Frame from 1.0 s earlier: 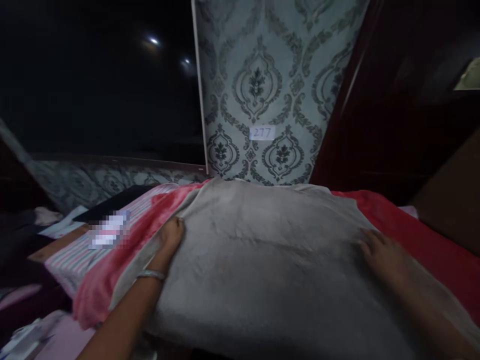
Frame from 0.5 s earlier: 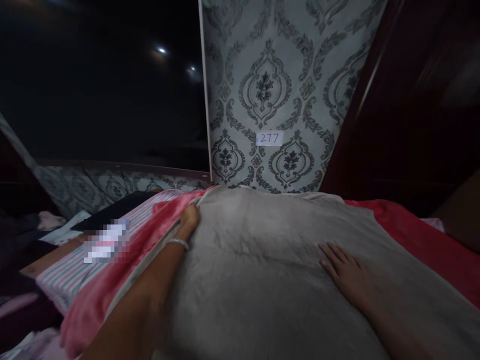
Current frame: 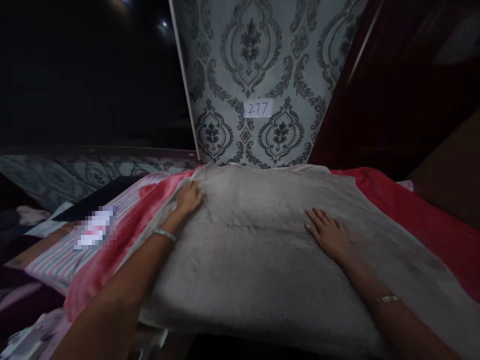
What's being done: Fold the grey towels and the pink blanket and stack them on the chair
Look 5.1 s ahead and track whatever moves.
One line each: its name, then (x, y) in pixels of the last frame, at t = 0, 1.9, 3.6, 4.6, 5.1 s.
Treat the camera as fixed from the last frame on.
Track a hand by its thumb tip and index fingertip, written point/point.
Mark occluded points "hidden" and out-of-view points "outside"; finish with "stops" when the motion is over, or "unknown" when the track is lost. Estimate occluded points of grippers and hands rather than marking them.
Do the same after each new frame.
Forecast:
grey towel: (259, 235) (276, 237) (262, 236) (258, 239) (259, 233)
left hand: (200, 193)/(197, 184) (172, 210)/(171, 207) unknown

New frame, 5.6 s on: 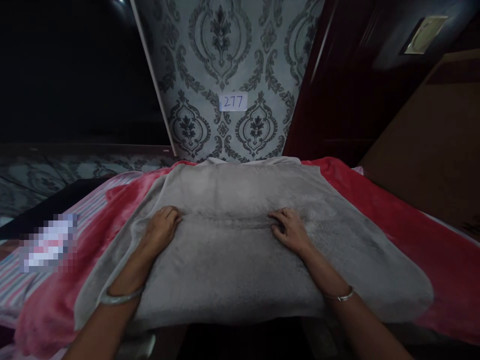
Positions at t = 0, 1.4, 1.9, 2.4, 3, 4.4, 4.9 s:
grey towel: (236, 228) (236, 221) (241, 220) (247, 224) (246, 230) hidden hidden
right hand: (273, 224)/(268, 217) (289, 218)/(287, 215) (329, 220)/(323, 213) (339, 215)/(331, 216) (341, 220)/(334, 219) unknown

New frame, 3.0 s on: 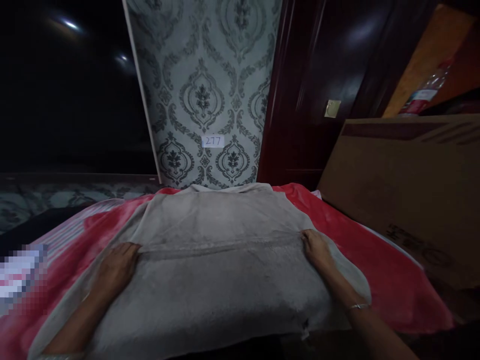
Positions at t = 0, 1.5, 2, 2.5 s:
grey towel: (223, 250) hidden hidden (224, 229)

